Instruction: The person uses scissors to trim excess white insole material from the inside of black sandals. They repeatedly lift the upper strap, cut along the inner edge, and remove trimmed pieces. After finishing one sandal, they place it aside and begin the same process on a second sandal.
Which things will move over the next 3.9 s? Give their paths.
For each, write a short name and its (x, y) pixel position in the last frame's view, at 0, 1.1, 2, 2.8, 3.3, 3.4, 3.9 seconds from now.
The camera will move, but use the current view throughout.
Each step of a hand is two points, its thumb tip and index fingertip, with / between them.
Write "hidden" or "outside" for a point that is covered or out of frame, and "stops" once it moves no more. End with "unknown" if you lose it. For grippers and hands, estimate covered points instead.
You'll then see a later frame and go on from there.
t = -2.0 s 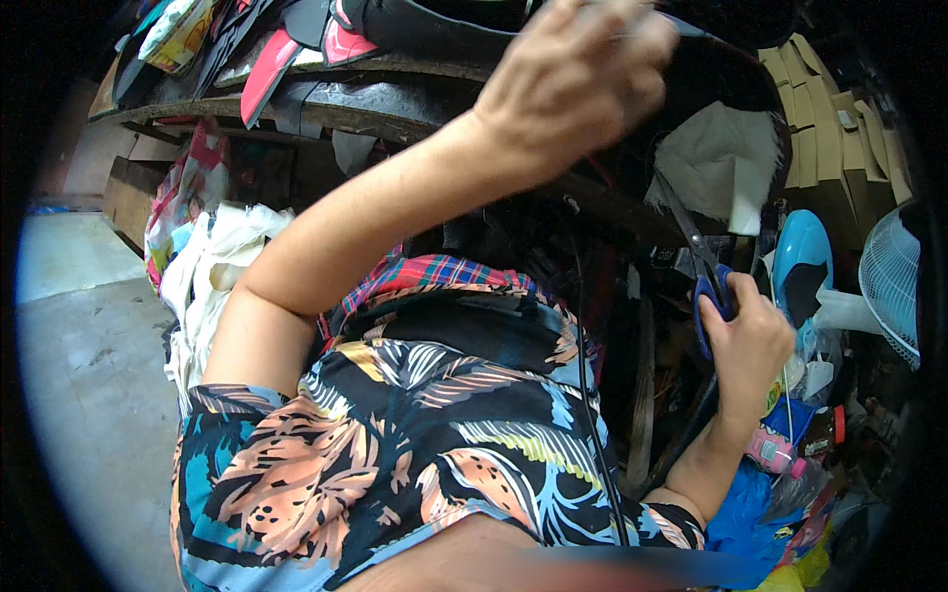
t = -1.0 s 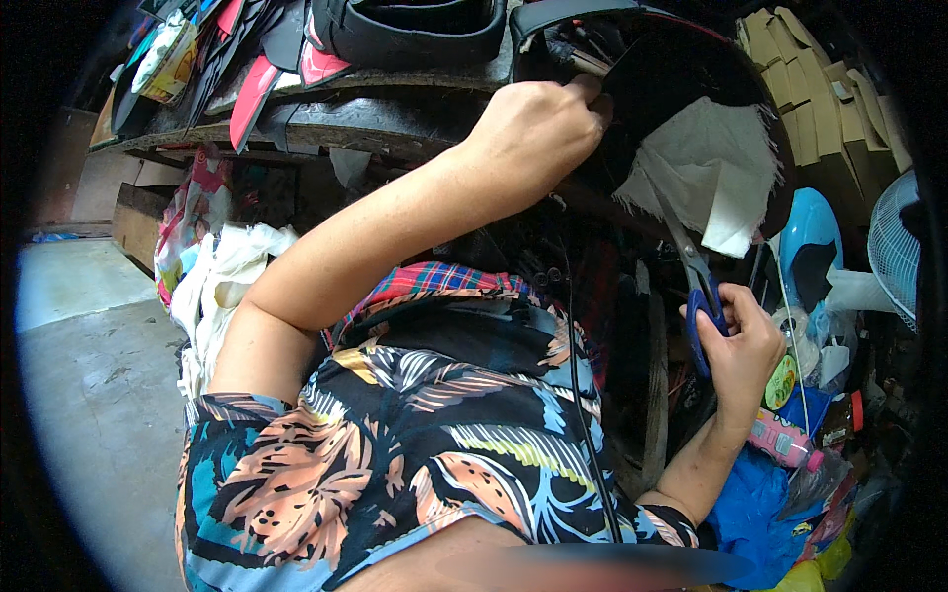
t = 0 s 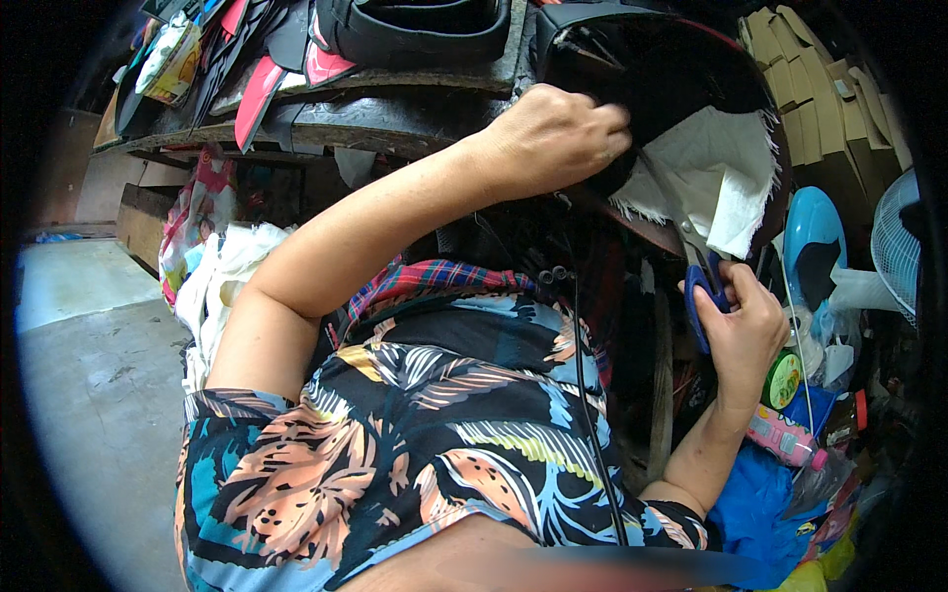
blue-handled scissors: (692, 244) (668, 228) (721, 267) (707, 294) (857, 336) (860, 324) (810, 235)
black buckled shoe upper with white lining: (667, 111) (671, 110) (677, 110) (676, 104) (755, 73) (730, 66) (681, 134)
left hand: (591, 144)/(608, 138) (571, 122)/(572, 121) (627, 176)/(613, 136) (606, 185)/(635, 169) (655, 10)/outside outside (588, 73)/(604, 61)
right hand: (696, 290)/(723, 274) (688, 278)/(717, 249) (716, 305)/(745, 298) (710, 346)/(735, 329) (821, 395)/(836, 317) (827, 370)/(826, 285) (753, 242)/(758, 216)

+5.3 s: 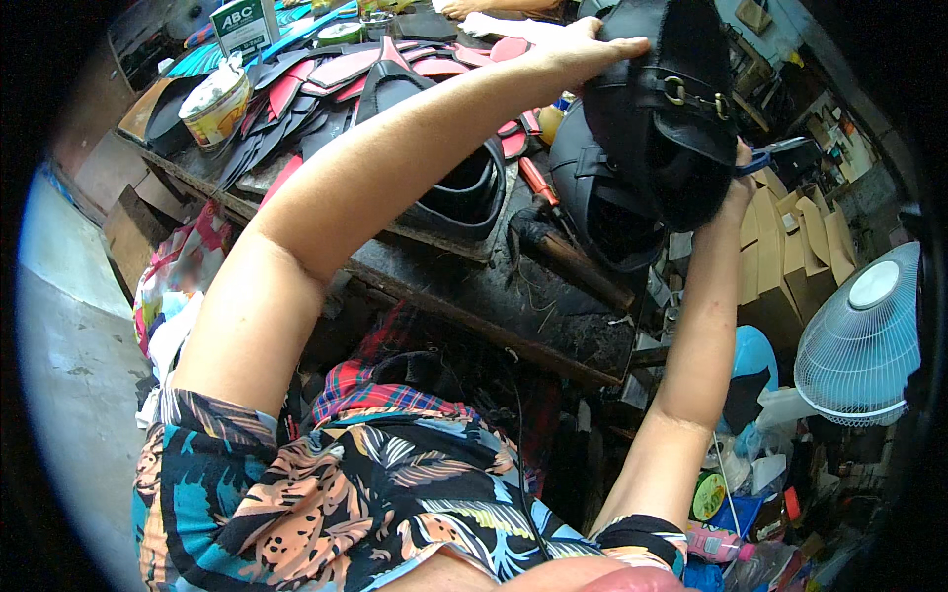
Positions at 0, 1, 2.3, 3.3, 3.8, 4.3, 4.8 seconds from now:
blue-handled scissors: (758, 157) (769, 179) (732, 188) (627, 262) (580, 295) (584, 265) (583, 253)
black buckled shoe upper with white lining: (667, 107) (653, 94) (709, 36) (686, 27) stops
black buckled shoe upper with white lining: (437, 163) (437, 163) (437, 163) (441, 154) (460, 191) (457, 192) (464, 188)
left hand: (642, 52)/(601, 35) (643, 195)/(672, 177) (720, 52)/outside (481, 269)/(471, 256) (460, 309)/(463, 299) (472, 233)/(463, 207) (470, 233)/(468, 203)
right hand: (737, 135)/(724, 128) (748, 149)/(730, 143) (699, 171)/(710, 185) (573, 290)/(604, 274) (559, 329)/(600, 313) (571, 307)/(610, 292) (573, 288)/(604, 281)

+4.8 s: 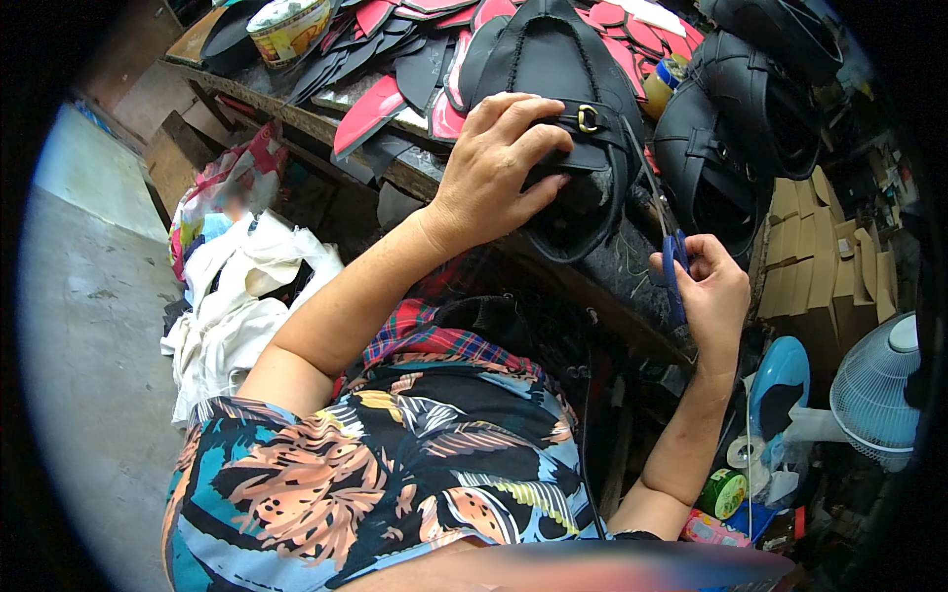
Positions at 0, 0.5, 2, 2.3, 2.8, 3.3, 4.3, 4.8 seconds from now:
blue-handled scissors: (665, 222) (679, 213) (578, 134) (602, 121) (607, 148) (830, 233) (684, 378) (709, 357)
black buckled shoe upper with white lining: (566, 126) (563, 130) (545, 130) (555, 128) (548, 129) (562, 108) (670, 257) (652, 269)
left hand: (558, 178)/(564, 144) (558, 181)/(565, 146) (495, 135)/(488, 129) (504, 154)/(495, 142) (500, 147)/(489, 139) (534, 202)/(521, 168) (659, 214)/(661, 160) (677, 239)/(693, 236)
right hand: (652, 257)/(681, 256) (672, 243)/(693, 246) (660, 163)/(630, 112) (687, 140)/(658, 82) (693, 171)/(674, 117) (816, 299)/(846, 257) (679, 404)/(701, 390) (706, 390)/(730, 379)

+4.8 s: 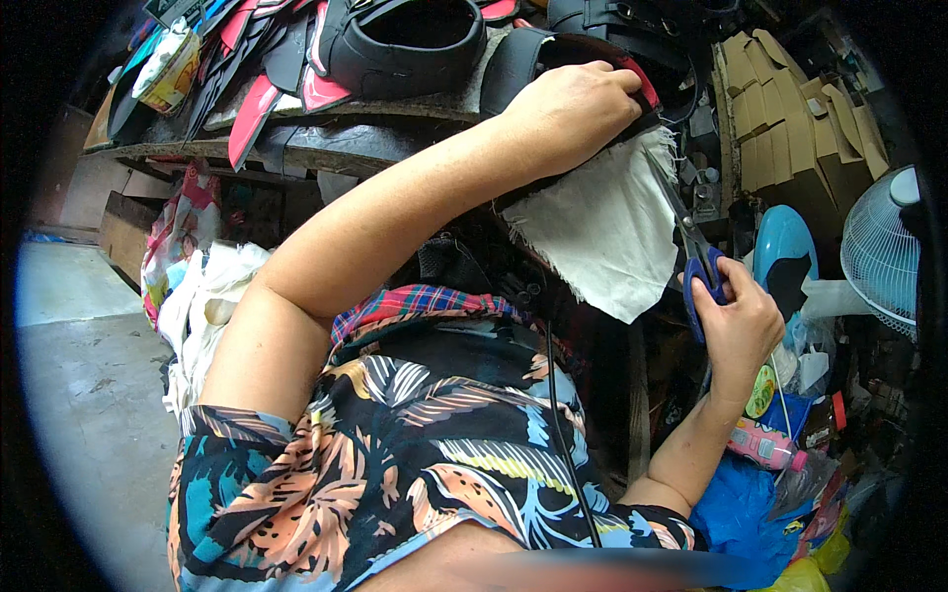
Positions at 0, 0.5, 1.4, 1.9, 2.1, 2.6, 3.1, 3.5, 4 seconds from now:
blue-handled scissors: (690, 240) (675, 208) (692, 219) (725, 230) (712, 226) (698, 233) (677, 241) (678, 241) (639, 258)
left hand: (610, 116)/(629, 109) (608, 116)/(629, 103) (612, 124)/(620, 106) (632, 151)/(649, 141) (626, 136)/(635, 124) (648, 90)/(644, 78) (512, 119)/(505, 57) (511, 147)/(554, 106) (523, 181)/(537, 177)
right hand: (697, 279)/(721, 261) (689, 258)/(716, 239) (706, 266)/(733, 245) (734, 287)/(761, 263) (724, 275)/(750, 249) (714, 283)/(738, 260) (685, 286)/(707, 260) (687, 284)/(709, 260) (651, 302)/(673, 271)

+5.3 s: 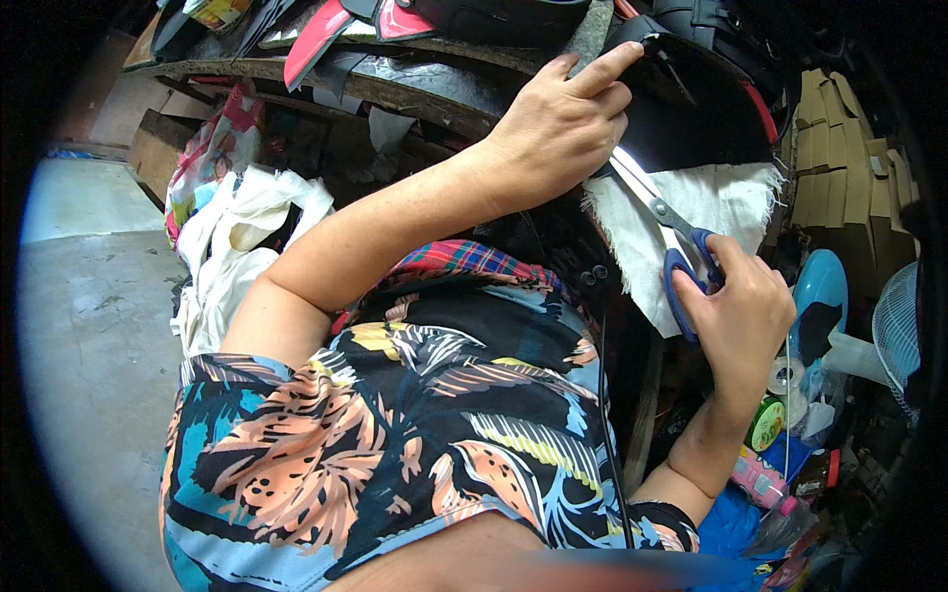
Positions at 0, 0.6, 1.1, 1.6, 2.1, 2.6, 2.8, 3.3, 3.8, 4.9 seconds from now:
blue-handled scissors: (670, 222) (718, 262) (691, 251) (678, 246) (845, 325) hidden hidden hidden hidden (736, 251)
black buckled shoe upper with white lining: (684, 155) (685, 153) (681, 155) (685, 148) (751, 142) hidden hidden hidden hidden hidden
black buckled shoe upper with white lining: (501, 18) (501, 18) (501, 18) (501, 18) (501, 18) (501, 18) (501, 18) (501, 18) (501, 18) (592, 70)
left hand: (596, 129)/(600, 118) (601, 183)/(614, 162) (615, 146)/(610, 133) (601, 143)/(613, 131) (694, 182)/(707, 176) unknown
right hand: (684, 276)/(716, 251) (721, 315)/(748, 289) (703, 303)/(730, 271) (691, 300)/(720, 279) (821, 340)/(831, 323) unknown

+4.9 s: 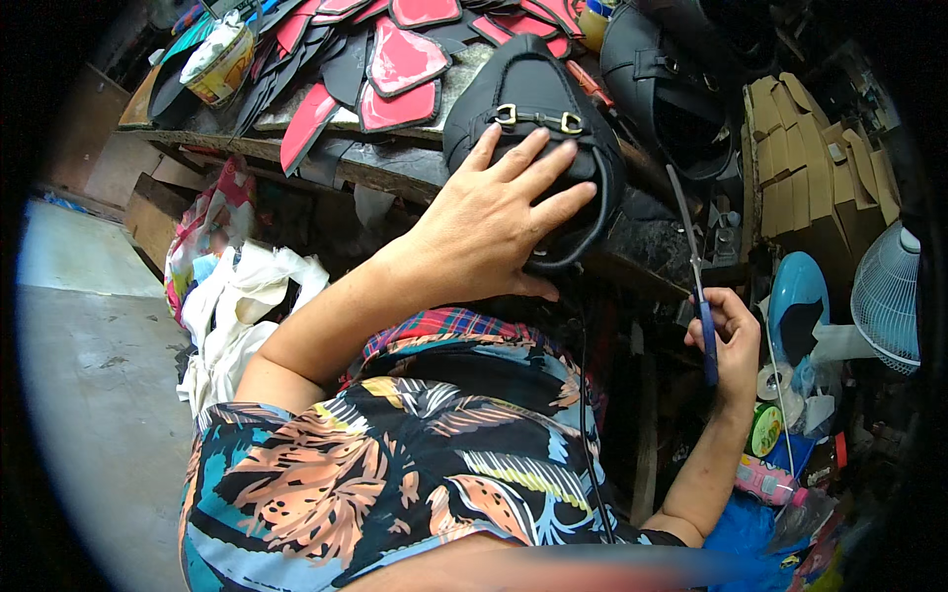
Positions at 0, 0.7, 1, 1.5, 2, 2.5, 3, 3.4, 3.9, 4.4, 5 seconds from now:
blue-handled scissors: (698, 278) (677, 243) (673, 228) (676, 213) (686, 208) (688, 172) (596, 128) (569, 117) (572, 110) (572, 137) (603, 122)
black buckled shoe upper with white lining: (533, 145) (532, 153) (531, 153) (533, 153) (534, 152) (501, 154) (496, 152) (496, 154) stops
left hand: (543, 282)/(588, 193) (545, 283)/(564, 213) (542, 284)/(562, 215) unknown
right hand: (686, 318)/(697, 297) (682, 281)/(701, 266) (678, 273)/(700, 260) (683, 252)/(704, 242) (693, 243)/(708, 240) (684, 198)/(701, 179) (664, 156)/(668, 109) (647, 132)/(631, 81) (641, 125)/(635, 81) (661, 161)/(640, 110) (670, 145)/(672, 100)

